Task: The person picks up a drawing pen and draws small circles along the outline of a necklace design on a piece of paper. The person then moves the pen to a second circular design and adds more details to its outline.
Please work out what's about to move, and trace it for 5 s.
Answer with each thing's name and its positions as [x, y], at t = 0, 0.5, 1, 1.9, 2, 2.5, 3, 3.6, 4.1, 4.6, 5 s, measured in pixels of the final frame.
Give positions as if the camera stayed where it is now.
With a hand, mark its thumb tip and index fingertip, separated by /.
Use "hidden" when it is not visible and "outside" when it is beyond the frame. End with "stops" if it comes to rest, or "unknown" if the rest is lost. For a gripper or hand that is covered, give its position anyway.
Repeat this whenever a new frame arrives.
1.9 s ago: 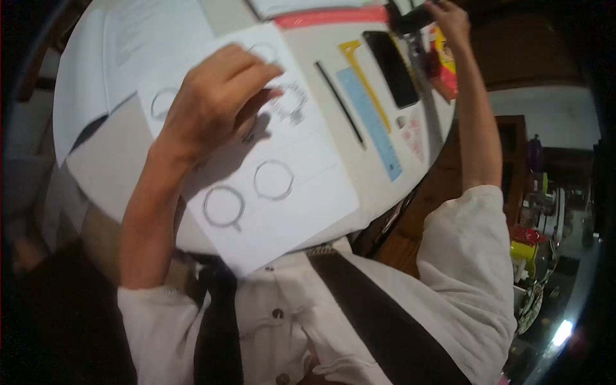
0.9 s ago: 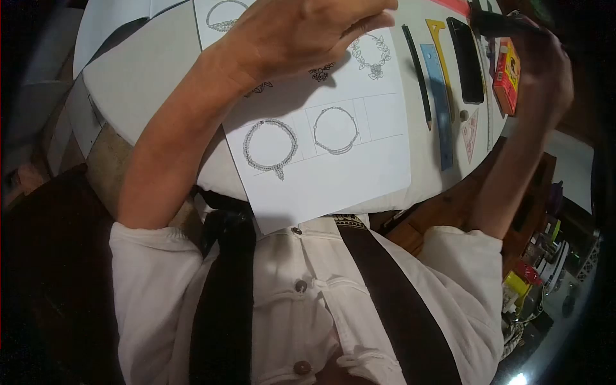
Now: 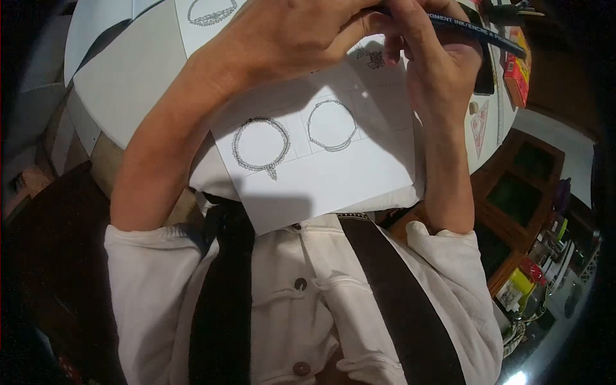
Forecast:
black drawing pen: [457, 27] [459, 30] [457, 31] [457, 28] [457, 26] [487, 29] [485, 12] [470, 133] [442, 149] [432, 144] [405, 112]
left hand: [379, 25]/[371, 15] [389, 32]/[386, 30] [391, 34]/[389, 29] [386, 37]/[383, 32] [390, 36]/[385, 36] outside outside outside [338, 56]/[330, 40] [311, 76]/[308, 41] [322, 69]/[312, 38]
right hand: outside/[402, 6] [401, 8]/[406, 15] [411, 4]/[417, 16] [406, 6]/[411, 13] [411, 8]/[414, 16] [472, 1]/[462, 10] [501, 22]/[481, 0] [456, 123]/[447, 112] [407, 133]/[415, 126] [390, 128]/[403, 120] [352, 100]/[363, 98]

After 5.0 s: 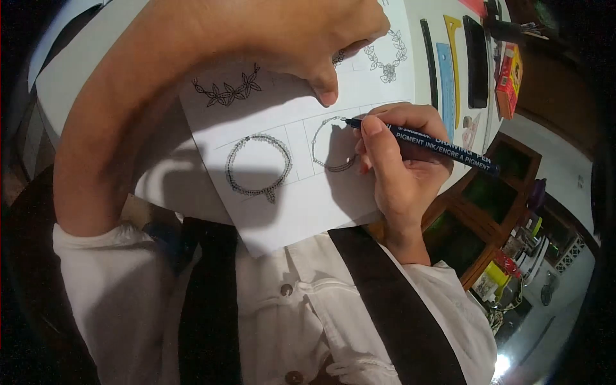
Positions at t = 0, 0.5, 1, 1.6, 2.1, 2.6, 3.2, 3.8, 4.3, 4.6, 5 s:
black drawing pen: [422, 143] [413, 153] [411, 153] [408, 153] [407, 155] [405, 156] [404, 155] [409, 156] [408, 155] [407, 155] [412, 154]
left hand: [344, 90]/[331, 47] [333, 80]/[331, 38] [329, 71]/[318, 39] [334, 72]/[327, 35] [334, 74]/[331, 37] [322, 75]/[322, 38] [331, 78]/[330, 40] [331, 83]/[331, 43] [323, 74]/[319, 44] stops
right hand: [366, 124]/[377, 121] [355, 128]/[368, 124] [356, 127]/[370, 128] [352, 126]/[366, 130] [351, 129]/[363, 132] [355, 129]/[366, 133] [354, 129]/[362, 134] [353, 129]/[364, 131] [352, 128]/[362, 132] [351, 128]/[361, 133] [362, 126]/[372, 131]

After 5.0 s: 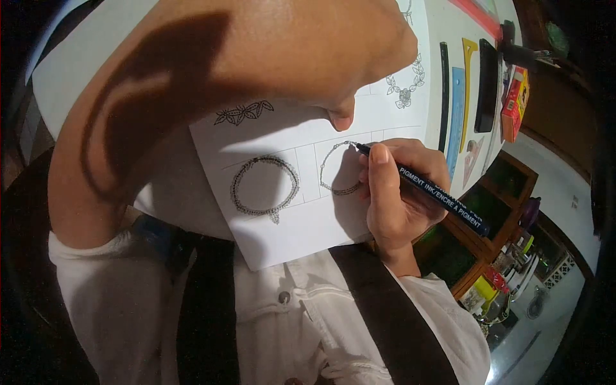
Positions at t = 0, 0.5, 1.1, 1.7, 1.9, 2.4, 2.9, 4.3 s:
black drawing pen: [421, 185] [418, 183] [418, 183] [420, 183] [421, 182] [420, 181] [433, 179] [419, 185]
left hand: [343, 103]/[338, 61] [353, 109]/[355, 59] [350, 109]/[354, 61] [357, 103]/[346, 64] [350, 98]/[347, 60] [360, 100]/[358, 63] [352, 109]/[348, 66] [360, 105]/[353, 62]
right hand: [374, 151]/[382, 157] [369, 152]/[381, 156] [364, 151]/[375, 154] [366, 153]/[378, 157] [368, 151]/[379, 156] [367, 151]/[380, 156] [398, 152]/[403, 156] [368, 153]/[378, 157]

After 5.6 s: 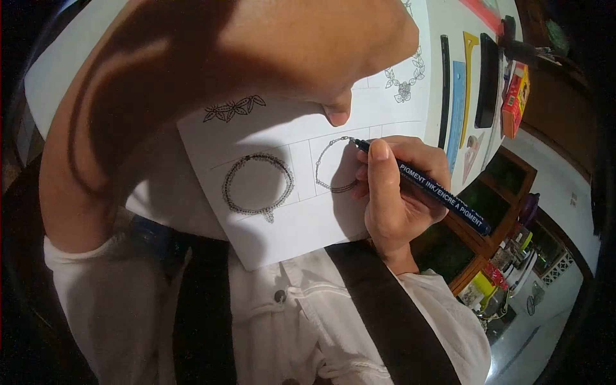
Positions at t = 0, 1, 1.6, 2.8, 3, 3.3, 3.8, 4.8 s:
black drawing pen: [421, 182] [420, 183] [421, 183] [422, 183] [413, 190] [409, 189] [407, 189] [411, 185]
left hand: [346, 93]/[341, 48] [346, 107]/[344, 57] [345, 105]/[345, 56] [336, 113]/[340, 61] [345, 113]/[356, 54] [332, 115]/[362, 50] [303, 71]/[346, 37] [298, 51]/[352, 27]
right hand: [377, 148]/[387, 153] [367, 151]/[379, 154] [374, 149]/[384, 153] [370, 150]/[383, 154] [361, 158]/[376, 157] [358, 155]/[371, 157] [353, 158]/[363, 161] [357, 154]/[369, 154]

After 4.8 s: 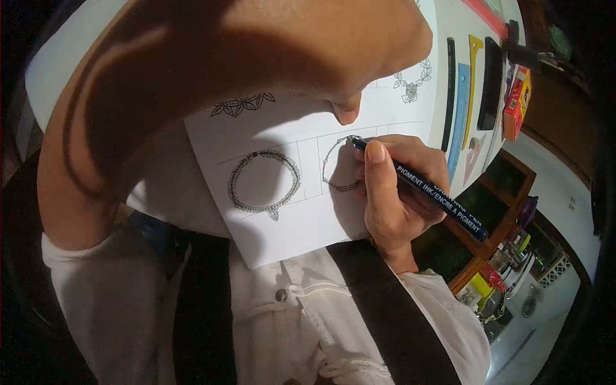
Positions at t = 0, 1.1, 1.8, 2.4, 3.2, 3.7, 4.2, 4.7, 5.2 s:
left hand: [313, 46]/[364, 26] [314, 36]/[363, 24] [321, 45]/[361, 24] [301, 28]/[361, 24] [308, 31]/[362, 16] [288, 23]/[347, 14] [275, 23]/[353, 10] [287, 24]/[353, 13] [286, 35]/[349, 12]

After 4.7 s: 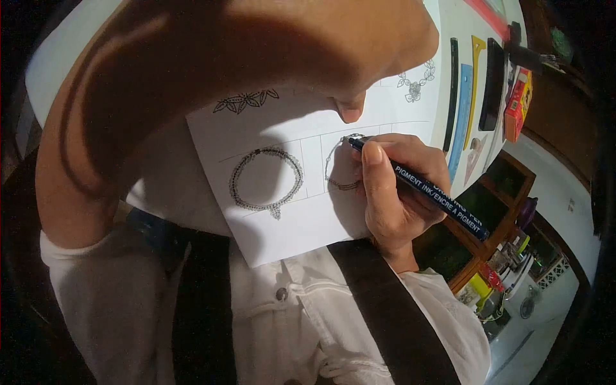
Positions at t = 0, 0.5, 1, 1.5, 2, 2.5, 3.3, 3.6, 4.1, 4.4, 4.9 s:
black drawing pen: [418, 184] [417, 184] [419, 184] [417, 184] [415, 184] [416, 185] [416, 183] [416, 183] [418, 182] [443, 183] [428, 182]
left hand: [304, 21]/[364, 13] [301, 32]/[360, 12] [312, 13]/[359, 16] outside [297, 16]/[351, 0] [301, 17]/[357, 9] [312, 22]/[361, 16] [304, 12]/[366, 12] [323, 37]/[362, 23] [339, 62]/[360, 44] [362, 109]/[368, 53]
right hand: [364, 151]/[377, 152] [363, 153]/[376, 155] [363, 151]/[377, 155] [362, 153]/[378, 154] [359, 153]/[374, 153] [359, 153]/[373, 155] [359, 151]/[374, 154] [360, 151]/[374, 154] [366, 153]/[381, 152] [406, 158]/[414, 156] [392, 147]/[400, 151]

